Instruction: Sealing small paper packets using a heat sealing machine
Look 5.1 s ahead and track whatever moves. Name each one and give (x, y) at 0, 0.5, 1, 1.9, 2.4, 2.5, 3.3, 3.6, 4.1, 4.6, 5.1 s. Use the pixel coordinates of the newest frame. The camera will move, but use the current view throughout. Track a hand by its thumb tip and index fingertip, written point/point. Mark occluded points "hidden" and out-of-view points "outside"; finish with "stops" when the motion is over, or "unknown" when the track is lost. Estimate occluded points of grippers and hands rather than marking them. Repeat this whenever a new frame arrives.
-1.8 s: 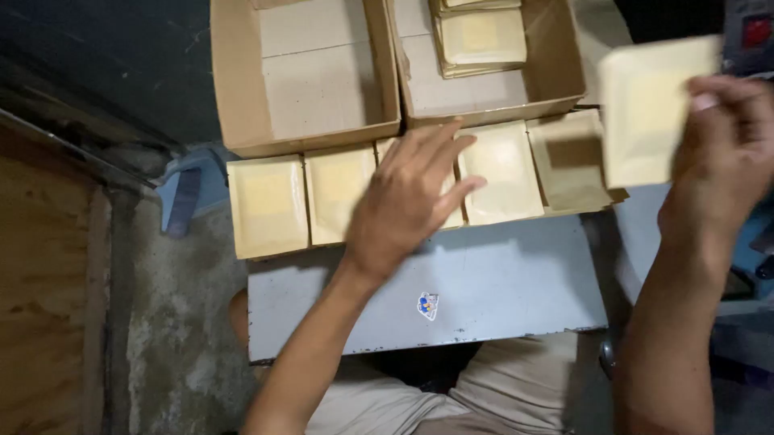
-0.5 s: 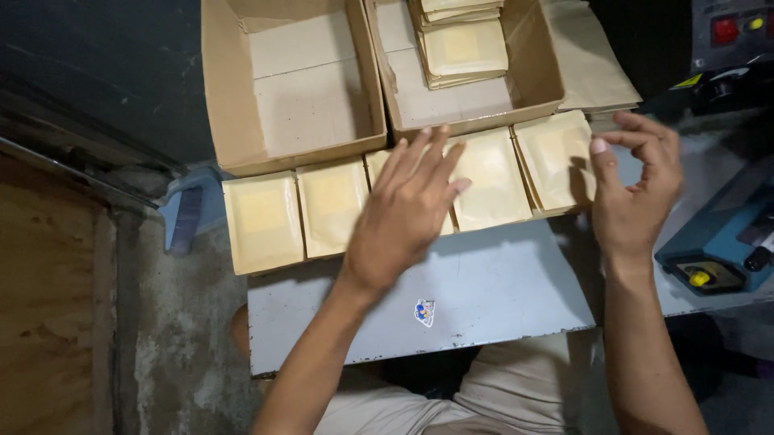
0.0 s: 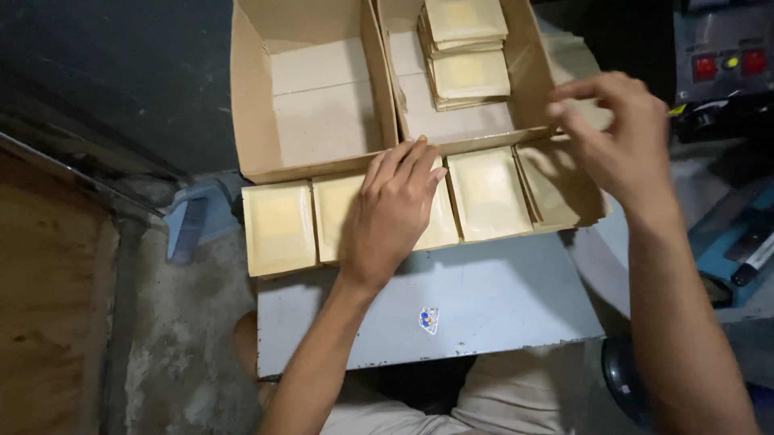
tan paper packet: (466, 17) (466, 17) (444, 18) outside (377, 184) (384, 164) (438, 186) (400, 192) (405, 202) (433, 206) (433, 158)
left hand: (443, 172)/(436, 149) (442, 183)/(430, 155) (442, 182)/(426, 160) (420, 174)/(416, 140) (397, 153)/(394, 153) (386, 144)/(389, 151) (429, 167)/(414, 175) (409, 158)/(401, 165) (407, 159)/(406, 173) (424, 173)/(420, 185) (423, 161)/(413, 162)
right hand: (557, 106)/(555, 97) (485, 111)/(474, 79) (474, 38)/(462, 10) outside (450, 149)/(459, 93) (450, 161)/(461, 140) (486, 147)/(491, 146) (475, 150)/(477, 158) (505, 139)/(495, 145) (495, 148)/(494, 152) (497, 153)/(484, 184)

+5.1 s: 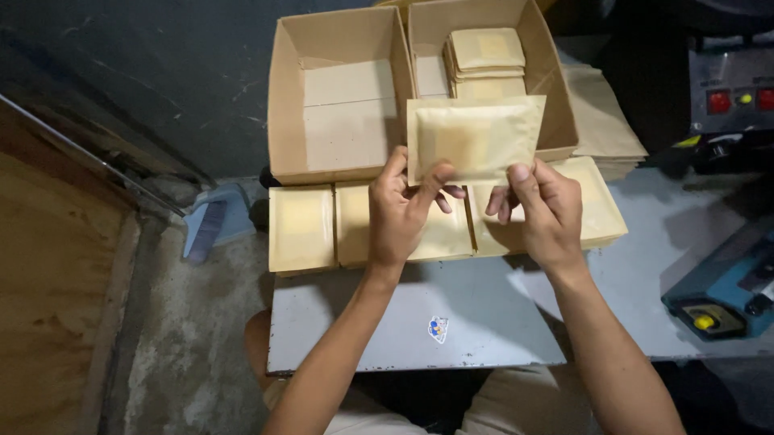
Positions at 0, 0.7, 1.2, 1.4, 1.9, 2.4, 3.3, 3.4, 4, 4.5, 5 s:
tan paper packet: (473, 141) (484, 142) (717, 220) outside outside outside outside outside outside (771, 226) (759, 233)
left hand: (447, 167)/(437, 168) (459, 161)/(439, 174) (674, 219)/(661, 209) (753, 229)/(738, 224) (758, 218)/(746, 217) (749, 215)/(738, 214) (740, 219)/(739, 189) (739, 222)/(740, 189) (712, 241)/(750, 199) (708, 252)/(762, 219) (718, 251)/(754, 224)
right hand: (516, 164)/(502, 194) outside unknown

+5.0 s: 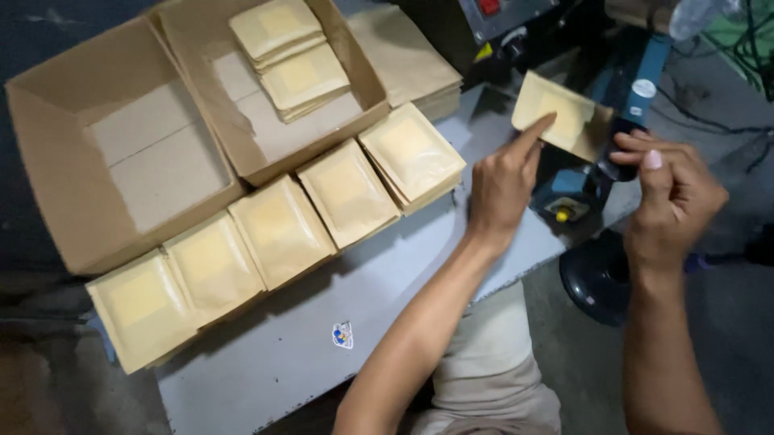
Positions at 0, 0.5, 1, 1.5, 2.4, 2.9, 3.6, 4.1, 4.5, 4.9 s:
tan paper packet: (561, 116) (565, 97) (547, 84) (586, 121) (577, 113) (569, 113) (555, 121) (567, 115) (575, 111) (577, 112)
blue heat sealer lever with black handle: (640, 99) (664, 74) (667, 76) (664, 79) (642, 102) stops
left hand: (540, 146)/(552, 110) (528, 106)/(528, 88) (537, 68)/(487, 53) (585, 89)/(557, 69) (561, 75)/(539, 64) (528, 104)/(530, 85) (512, 106)/(517, 85) (537, 101)/(529, 81) (558, 99)/(557, 85) (563, 102)/(559, 83)
right hand: (655, 147)/(622, 150) (695, 109)/(670, 109) (695, 113)/(676, 113) (685, 122)/(674, 118) (628, 162)/(625, 159) (619, 171)/(619, 167) (609, 178)/(613, 167) (624, 168)/(623, 165) (631, 164)/(624, 162) (634, 164)/(627, 163)

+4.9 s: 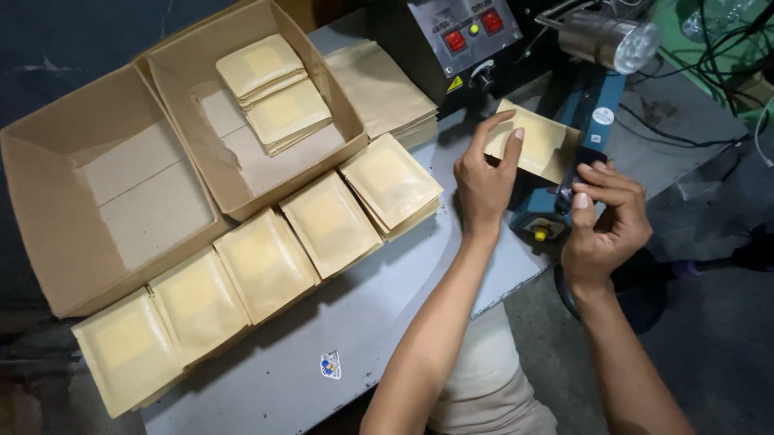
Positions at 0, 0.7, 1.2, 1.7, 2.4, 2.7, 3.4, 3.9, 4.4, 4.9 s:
tan paper packet: (532, 141) (535, 140) (516, 145) (342, 196) (192, 212) (177, 227) (227, 231) (255, 237) (240, 238) (208, 194)
blue heat sealer lever with black handle: (599, 127) (599, 122) (622, 96) (617, 97) (617, 97) hidden hidden hidden hidden hidden
left hand: (518, 133)/(513, 115) (521, 130)/(505, 106) (497, 169)/(453, 149) (323, 222)/(289, 215) (156, 224)/(154, 231) (136, 244)/(137, 248) (203, 245)/(200, 245) (223, 249)/(216, 244) (168, 280)/(201, 200) (204, 232)/(201, 240)
right hand: (585, 191)/(581, 189) (588, 186)/(583, 185) (632, 168)/(634, 145) (402, 187)/(410, 189) (247, 137)/(248, 167) (261, 201)/(244, 185) (275, 175)/(263, 179) (293, 161)/(276, 167) (268, 211)/(277, 192) (280, 162)/(282, 184)

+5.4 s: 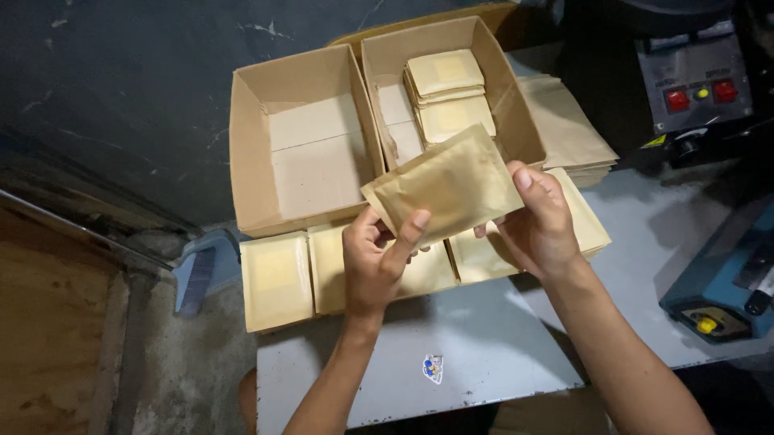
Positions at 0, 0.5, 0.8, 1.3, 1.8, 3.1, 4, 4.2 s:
tan paper packet: (443, 188) (463, 211) (443, 216) (435, 232) (419, 226) (418, 229) (450, 161) (452, 161)
left hand: (425, 216)/(413, 228) (443, 232)/(424, 242) (424, 219)/(408, 243) (400, 206)/(410, 234) (405, 213)/(402, 231) (374, 201)/(398, 220) (431, 214)/(428, 228) (431, 213)/(427, 224)
right hand: (519, 176)/(497, 198) (522, 175)/(501, 181) (482, 191)/(490, 201) (458, 206)/(457, 216) (439, 225)/(448, 206) (424, 233)/(436, 235) (448, 217)/(466, 174) (449, 212)/(463, 168)

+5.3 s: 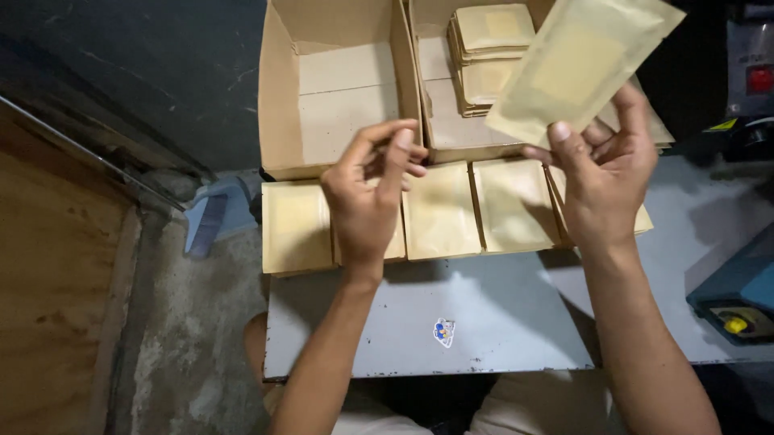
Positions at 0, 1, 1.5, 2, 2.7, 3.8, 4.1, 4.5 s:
tan paper packet: (583, 64) (479, 142) (375, 222) (349, 228) (354, 228) (364, 224) stops
left hand: (406, 137)/(413, 126) (275, 142)/(280, 131) (302, 232)/(301, 219) (297, 231)/(299, 222) (304, 231)/(301, 221) (274, 228)/(274, 221) (272, 228)/(271, 223) (264, 231)/(269, 225)
right hand: (556, 123)/(595, 79) (499, 170)/(508, 127) (384, 250)/(383, 212) (361, 254)/(365, 222) (367, 276)/(351, 238) (412, 242)/(408, 202) (500, 170)/(501, 137) (514, 112)/(506, 76)

